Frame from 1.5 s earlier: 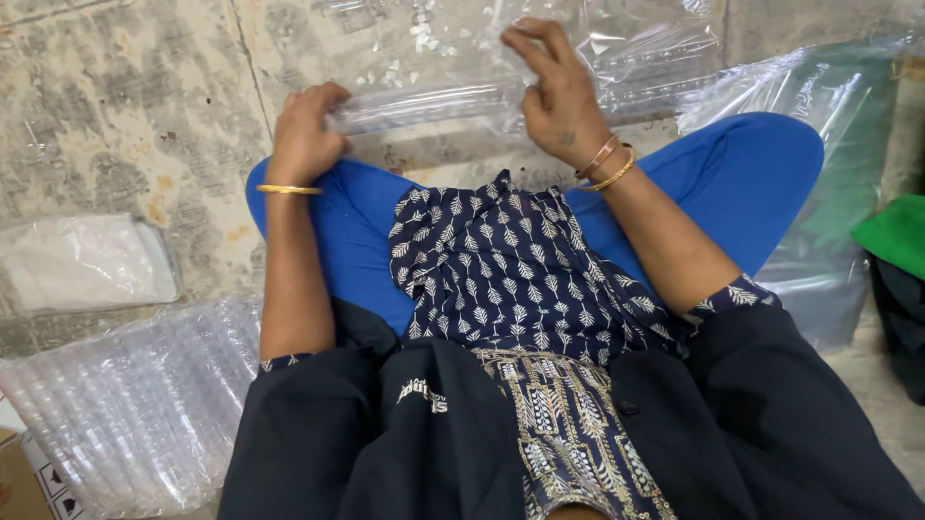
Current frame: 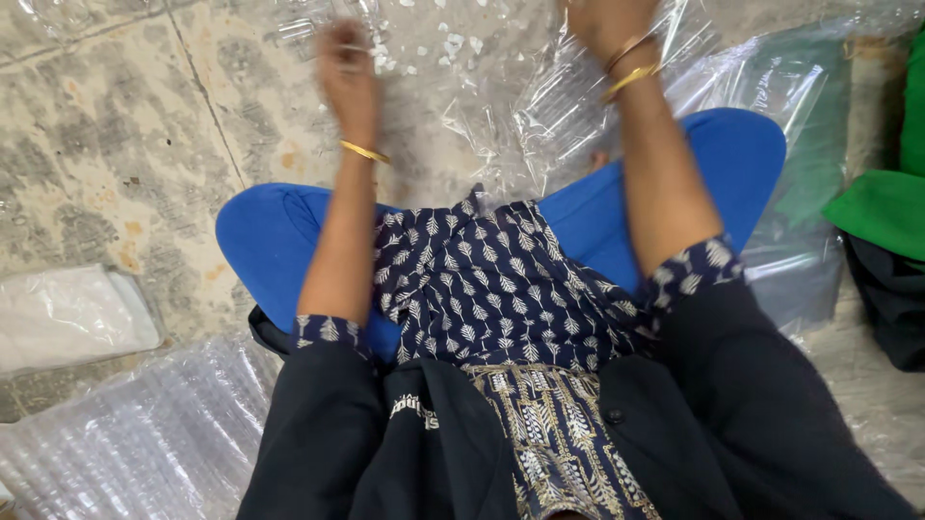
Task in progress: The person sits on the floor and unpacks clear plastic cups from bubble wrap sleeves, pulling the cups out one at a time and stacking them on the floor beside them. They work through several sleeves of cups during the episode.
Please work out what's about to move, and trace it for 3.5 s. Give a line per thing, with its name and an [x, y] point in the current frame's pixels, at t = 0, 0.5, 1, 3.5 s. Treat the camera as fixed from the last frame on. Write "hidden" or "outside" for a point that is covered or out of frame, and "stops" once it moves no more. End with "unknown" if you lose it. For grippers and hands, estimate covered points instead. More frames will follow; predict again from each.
crumpled clear plastic wrapper: [321, 23] [382, 33] [445, 42] [529, 27]

